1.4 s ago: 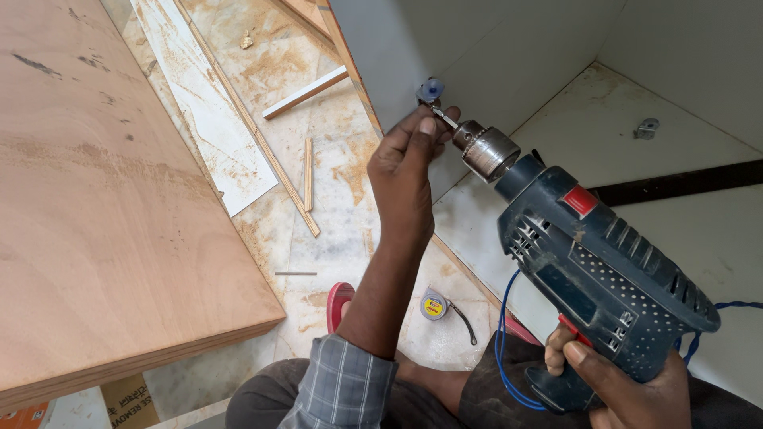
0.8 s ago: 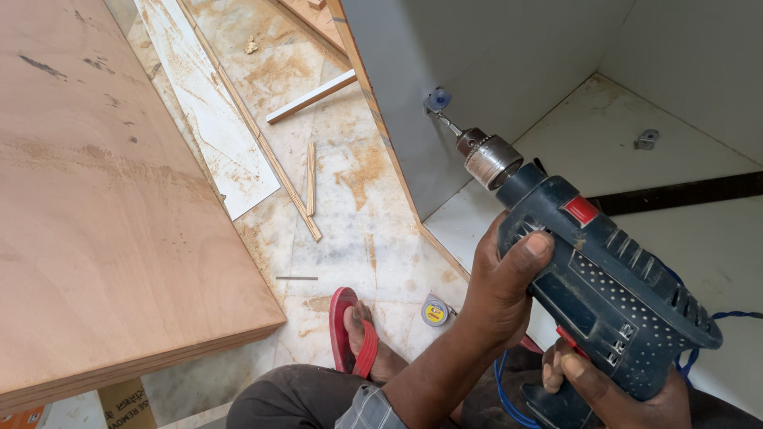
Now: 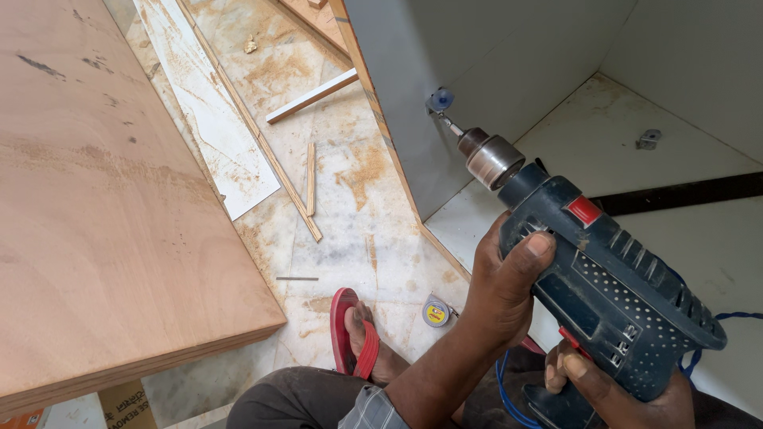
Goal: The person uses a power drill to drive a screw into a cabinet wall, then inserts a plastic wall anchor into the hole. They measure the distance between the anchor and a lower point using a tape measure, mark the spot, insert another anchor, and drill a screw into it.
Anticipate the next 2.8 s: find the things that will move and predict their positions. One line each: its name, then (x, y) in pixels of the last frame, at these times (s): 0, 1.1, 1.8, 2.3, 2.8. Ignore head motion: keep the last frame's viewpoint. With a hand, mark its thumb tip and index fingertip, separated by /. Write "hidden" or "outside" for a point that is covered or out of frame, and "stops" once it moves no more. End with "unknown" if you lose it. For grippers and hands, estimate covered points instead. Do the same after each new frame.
dark blue power drill: (602, 286) (592, 271) (582, 263) (581, 265) (651, 324)
left hand: (539, 242)/(559, 223) (518, 229)/(549, 216) (515, 222)/(542, 202) (511, 217)/(540, 196) (521, 207)/(597, 204)
right hand: (565, 359)/(589, 310) (569, 345)/(584, 320) (570, 328)/(581, 297) (570, 334)/(592, 302) (619, 387)/(620, 350)

